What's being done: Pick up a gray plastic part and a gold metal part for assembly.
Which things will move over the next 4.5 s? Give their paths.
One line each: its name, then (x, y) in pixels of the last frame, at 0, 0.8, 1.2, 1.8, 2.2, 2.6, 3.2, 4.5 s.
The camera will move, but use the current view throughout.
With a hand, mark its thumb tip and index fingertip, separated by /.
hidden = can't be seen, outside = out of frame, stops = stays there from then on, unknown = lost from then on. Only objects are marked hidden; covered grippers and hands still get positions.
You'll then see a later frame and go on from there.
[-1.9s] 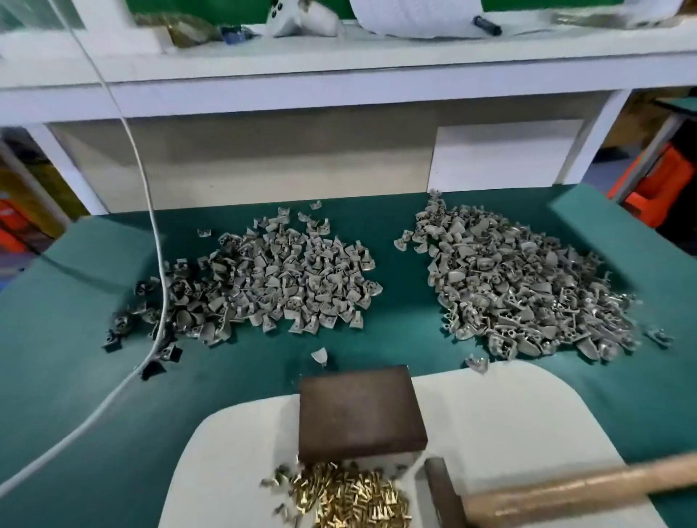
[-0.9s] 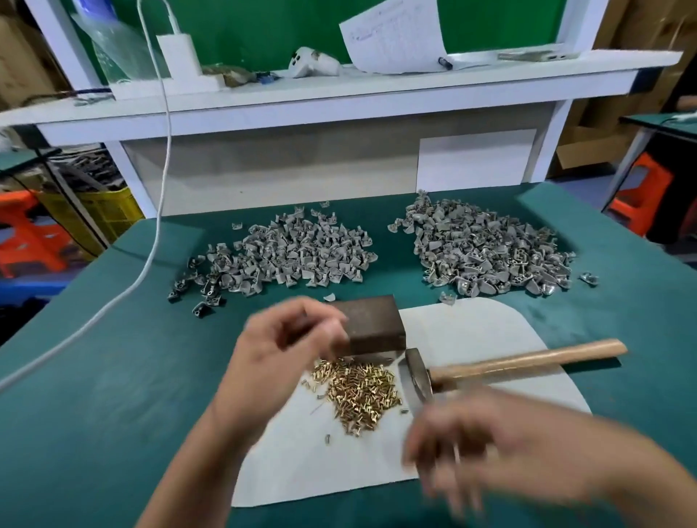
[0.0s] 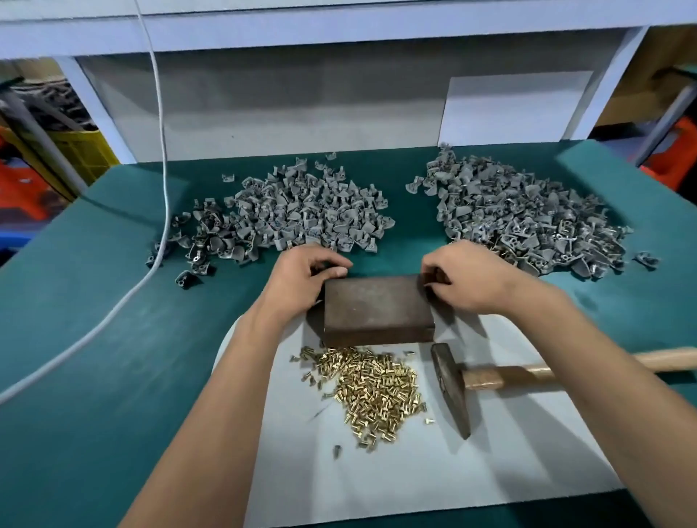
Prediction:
small gray plastic part: (325, 262) (304, 247) (291, 243) (327, 249) (340, 257) (348, 257) (375, 266) (381, 270)
left hand: (341, 272)/(349, 265) (297, 248)/(299, 249) (299, 247)/(296, 236) (321, 251)/(318, 244) (334, 258)/(334, 252) (344, 259)/(343, 253) (380, 283)/(372, 256) (384, 289)/(375, 264)
right hand: (427, 285)/(427, 285) (283, 348)/(276, 352) (301, 341)/(289, 350) (389, 263)/(383, 253) (405, 271)/(396, 271) (411, 271)/(403, 272) (401, 267)/(396, 262) (394, 273)/(409, 266)

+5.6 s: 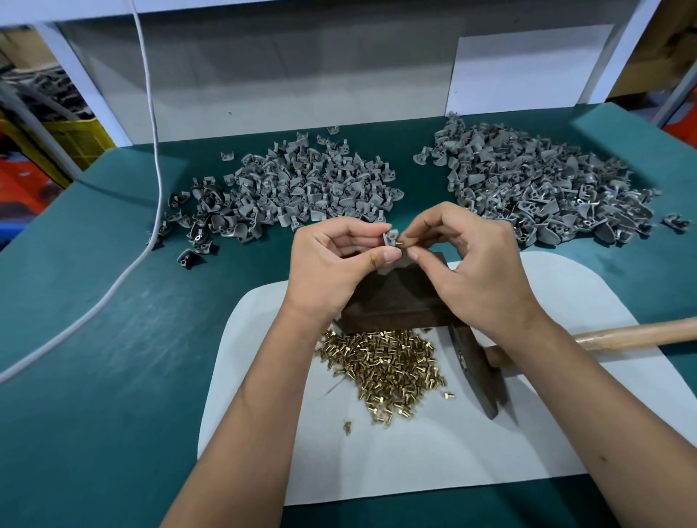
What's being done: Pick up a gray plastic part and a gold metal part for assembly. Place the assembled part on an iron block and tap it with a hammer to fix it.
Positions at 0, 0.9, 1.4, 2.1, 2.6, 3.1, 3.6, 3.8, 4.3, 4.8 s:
hammer with wooden handle: (475, 365) (475, 365) (475, 365) (475, 365) (485, 366) (511, 265) (442, 217) (435, 234) (440, 226) (426, 238)
small gray plastic part: (391, 237) (402, 236) (406, 240) (402, 240) (404, 272) stops
small gold metal rivet: (400, 245) hidden hidden (403, 243) (404, 258) (405, 272) (407, 271) (406, 271) (405, 272) hidden
left hand: (395, 259)/(387, 234) (402, 256)/(397, 231) (406, 257)/(406, 241) (405, 257)/(395, 230) (395, 272)/(401, 268) (396, 284)/(395, 278) (397, 282)/(396, 280) (397, 281)/(395, 279) stops
right hand: (407, 247)/(411, 235) (418, 234)/(416, 236) (420, 240)/(416, 240) (451, 278)/(467, 284) (484, 371)/(493, 349) (507, 277)/(515, 292) (441, 216)/(461, 243) (435, 237)/(448, 254) (445, 221)/(453, 233) (423, 241)/(440, 251)

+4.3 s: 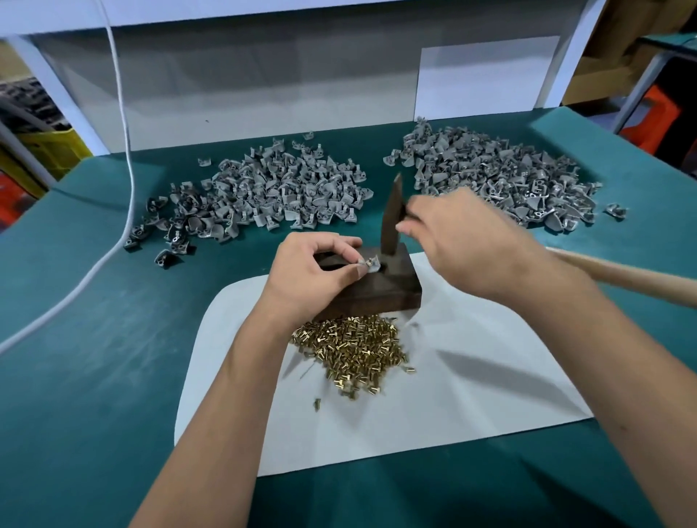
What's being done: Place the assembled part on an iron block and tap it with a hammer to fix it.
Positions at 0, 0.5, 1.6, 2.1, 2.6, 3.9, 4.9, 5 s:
hammer with wooden handle: (392, 216) (379, 226) (397, 192) (427, 225) (426, 292) (380, 217) (371, 229) (377, 213)
small gray plastic part: (371, 265) (370, 266) (371, 264) (366, 262) (368, 263) (362, 262) (357, 264) (356, 264)
left hand: (362, 272)/(360, 269) (359, 272)/(356, 268) (361, 271)/(359, 266) (357, 264)/(359, 264) (356, 264)/(359, 266) (352, 256)/(357, 247) stops
right hand: (400, 213)/(410, 224) (380, 231)/(397, 240) (402, 198)/(411, 206) (428, 233)/(430, 227) (402, 254)/(394, 244) (390, 229)/(411, 249) (381, 235)/(395, 245) (381, 228)/(392, 237)

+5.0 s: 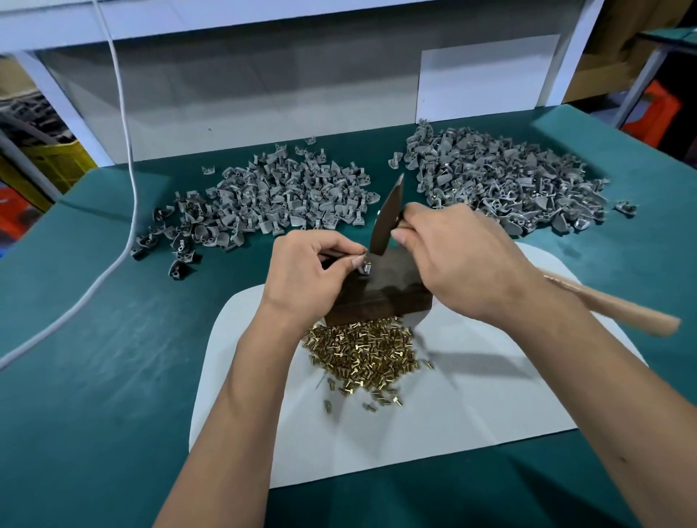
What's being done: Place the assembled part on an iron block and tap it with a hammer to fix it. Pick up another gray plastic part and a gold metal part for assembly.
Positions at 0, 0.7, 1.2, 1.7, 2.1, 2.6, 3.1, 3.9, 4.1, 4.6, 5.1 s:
hammer with wooden handle: (387, 217) (377, 234) (377, 236) (391, 214) (390, 189) (446, 227) (433, 294) stops
small gold metal rivet: hidden hidden hidden (363, 264) (364, 263) (370, 264) (378, 265) hidden hidden hidden hidden
small gray plastic part: hidden hidden hidden hidden hidden hidden hidden hidden hidden (294, 231) (252, 230)
left hand: (358, 259)/(363, 252) (355, 261)/(360, 254) (353, 259)/(358, 253) (358, 267)/(356, 264) (357, 266)/(358, 264) (362, 267)/(364, 266) (367, 269)/(369, 270) (265, 228)/(279, 233) (263, 228)/(279, 232) (292, 231)/(300, 230) (254, 237)/(249, 232)
right hand: (391, 232)/(402, 241) (385, 236)/(401, 245) (388, 235)/(402, 246) (400, 219)/(412, 234) (392, 206)/(402, 217) (446, 238)/(453, 242) (393, 269)/(385, 251) (384, 206)/(396, 203) (355, 229)/(357, 210) (296, 245)/(282, 210) (283, 340)/(278, 334)

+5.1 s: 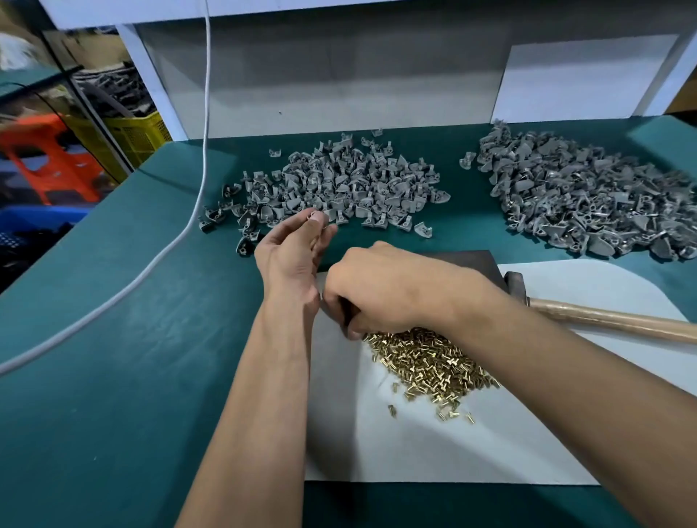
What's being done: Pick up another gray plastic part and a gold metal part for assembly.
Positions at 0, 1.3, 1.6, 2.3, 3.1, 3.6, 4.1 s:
small gray plastic part: (323, 217) (439, 244) (440, 246) (439, 244) (455, 241) (458, 247) (451, 243)
left hand: (324, 223)/(319, 218) (434, 258)/(437, 230) (436, 261)/(438, 232) (433, 259)/(435, 235) (455, 261)/(453, 238) (453, 267)/(457, 248) (454, 262)/(447, 231)
right hand: (346, 332)/(343, 326) (455, 244)/(460, 234) (455, 248)/(465, 240) (457, 249)/(458, 239) (470, 239)/(466, 237) (469, 243)/(461, 242) (503, 253)/(502, 263)

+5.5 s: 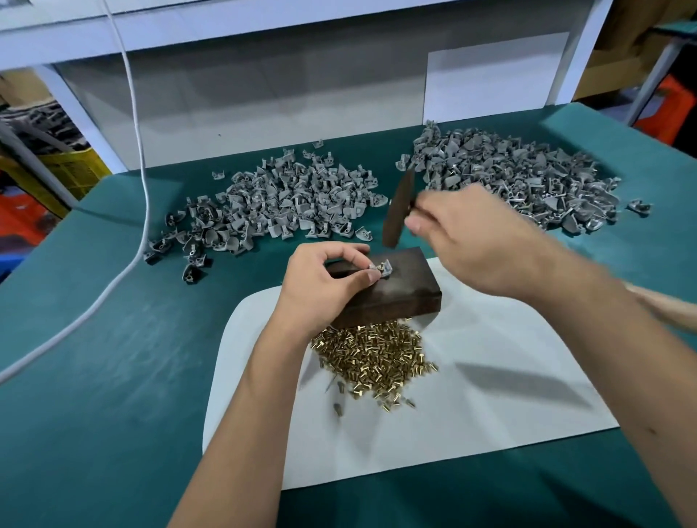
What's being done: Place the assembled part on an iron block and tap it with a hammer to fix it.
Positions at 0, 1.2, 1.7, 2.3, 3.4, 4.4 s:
hammer with wooden handle: (399, 208) (397, 231) (399, 199) (449, 266) (448, 299) (448, 299)
left hand: (375, 275)/(371, 274) (375, 277)/(370, 275) (374, 275)/(370, 273) (370, 271)/(372, 275) (352, 231)/(364, 240) (282, 229)/(296, 239)
right hand: (407, 211)/(418, 229) (405, 235)/(422, 248) (401, 213)/(410, 222) (461, 272)/(474, 275) (446, 213)/(480, 223) (364, 234)/(362, 222)

